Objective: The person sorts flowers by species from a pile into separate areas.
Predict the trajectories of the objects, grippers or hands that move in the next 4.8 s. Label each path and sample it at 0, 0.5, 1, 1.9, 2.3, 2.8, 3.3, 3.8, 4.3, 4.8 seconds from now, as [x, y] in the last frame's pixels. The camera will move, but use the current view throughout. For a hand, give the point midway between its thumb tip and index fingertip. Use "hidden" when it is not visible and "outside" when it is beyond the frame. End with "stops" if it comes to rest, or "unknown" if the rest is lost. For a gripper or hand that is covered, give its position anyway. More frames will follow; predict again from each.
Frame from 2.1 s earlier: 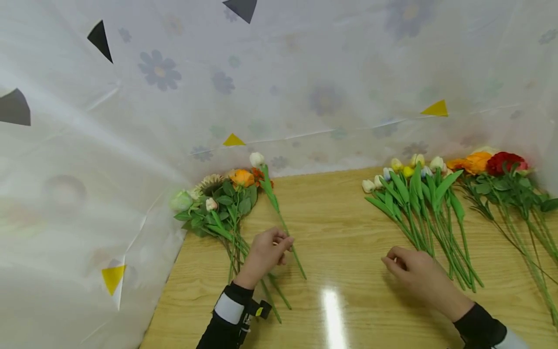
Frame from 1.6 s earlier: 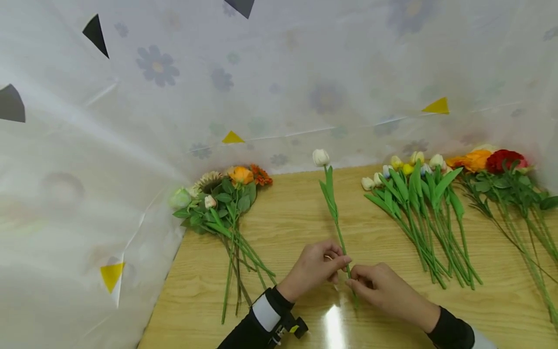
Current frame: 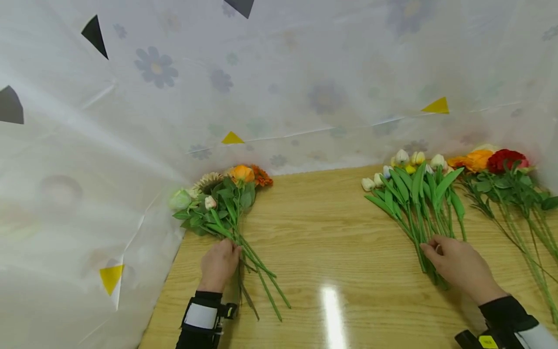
orange rose: [241, 188] [273, 166] [320, 160] [411, 131] [432, 139] [462, 151] [493, 163] stops
pale pink tulip: [219, 222] [219, 222] [219, 222] [219, 222] [219, 222] [220, 222] [232, 203] [297, 202] [315, 205] [382, 192]
left hand: [242, 253] [284, 237] [345, 248] [282, 240] [242, 246] [246, 255] [247, 239] [312, 247] [340, 256] [269, 241]
right hand: [426, 253] [394, 259] [351, 293] [453, 243] unknown

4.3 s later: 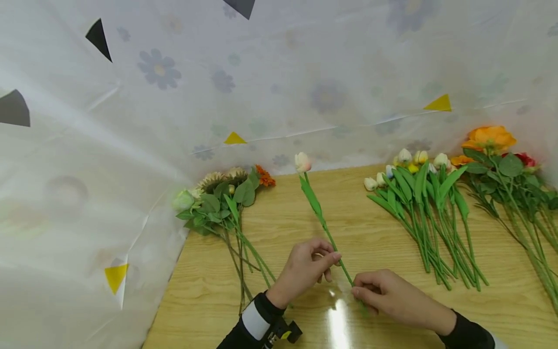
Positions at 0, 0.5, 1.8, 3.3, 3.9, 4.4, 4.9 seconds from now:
pale pink tulip: [316, 205] [384, 191] [400, 195] stops
cream sunflower: [211, 186] [211, 186] [210, 185] [214, 173] [286, 158] [319, 167] [335, 182]
left hand: [342, 256] [271, 241] [228, 251] [231, 238] [301, 234] [341, 242] [277, 233]
right hand: [359, 296] [422, 255] [441, 262] [438, 264] [370, 273] [345, 284] [360, 270]

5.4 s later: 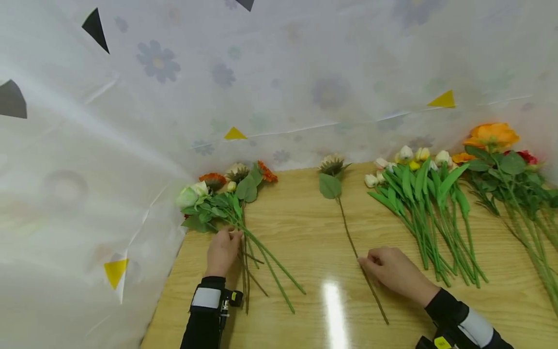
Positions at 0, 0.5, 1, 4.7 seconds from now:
pale green rose: [187, 199] [187, 199] [190, 185] hidden
cream white rose: [200, 190] [200, 190] hidden [211, 169]
left hand: [242, 230] [243, 228] [234, 215] [253, 225]

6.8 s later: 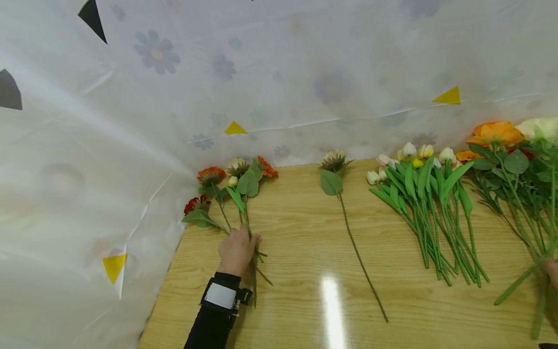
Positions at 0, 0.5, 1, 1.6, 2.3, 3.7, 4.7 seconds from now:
orange sunflower: [212, 182] [212, 183] [213, 151] [307, 142] [318, 165] [305, 177] [305, 177]
dark red sunflower: [198, 211] [198, 211] [198, 211] [198, 211] [198, 211] [202, 206] [312, 153]
left hand: [252, 235] [238, 245] [248, 225] [328, 239] [329, 250] [240, 247] [334, 237]

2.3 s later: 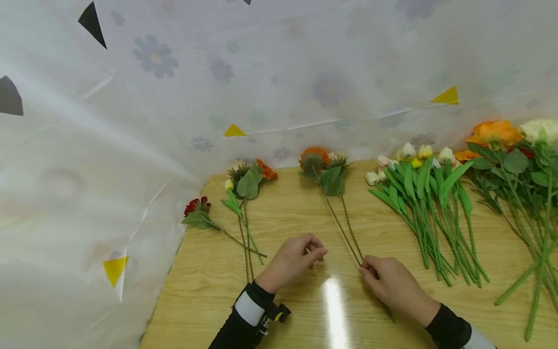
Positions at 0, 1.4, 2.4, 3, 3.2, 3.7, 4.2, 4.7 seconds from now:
orange sunflower: [316, 167] [303, 179] stops
dark red sunflower: [198, 212] [202, 209] [310, 155] [319, 154] [326, 167] [325, 176] stops
left hand: [328, 251] [240, 249] [332, 238] [323, 235] [305, 234] [256, 241] [257, 252] [259, 235]
right hand: [361, 275] [375, 278] [338, 276] [352, 260] [357, 258] [363, 260] [365, 265] [367, 266]

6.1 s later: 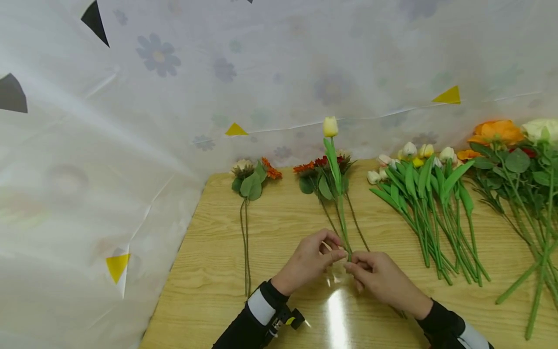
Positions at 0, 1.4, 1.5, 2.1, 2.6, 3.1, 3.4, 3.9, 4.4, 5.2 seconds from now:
yellow tulip: [335, 168] [437, 176] stops
orange sunflower: [268, 170] [268, 169] [269, 168] [231, 172] [242, 161] [230, 142] [293, 121] [349, 129] [322, 159] [316, 161]
cream sunflower: [247, 176] [247, 176] [248, 177] [248, 178] [282, 196] [282, 196] [282, 196] [282, 196] [282, 196] [275, 192]
left hand: [344, 250] [254, 257] [255, 254] [260, 241] [253, 230] [267, 228] [315, 234] [349, 238] [274, 225] [246, 252]
right hand: [352, 270] [434, 259] [430, 259] [422, 261] [417, 263] [405, 262] [363, 261] [351, 263] [359, 260] [365, 262]

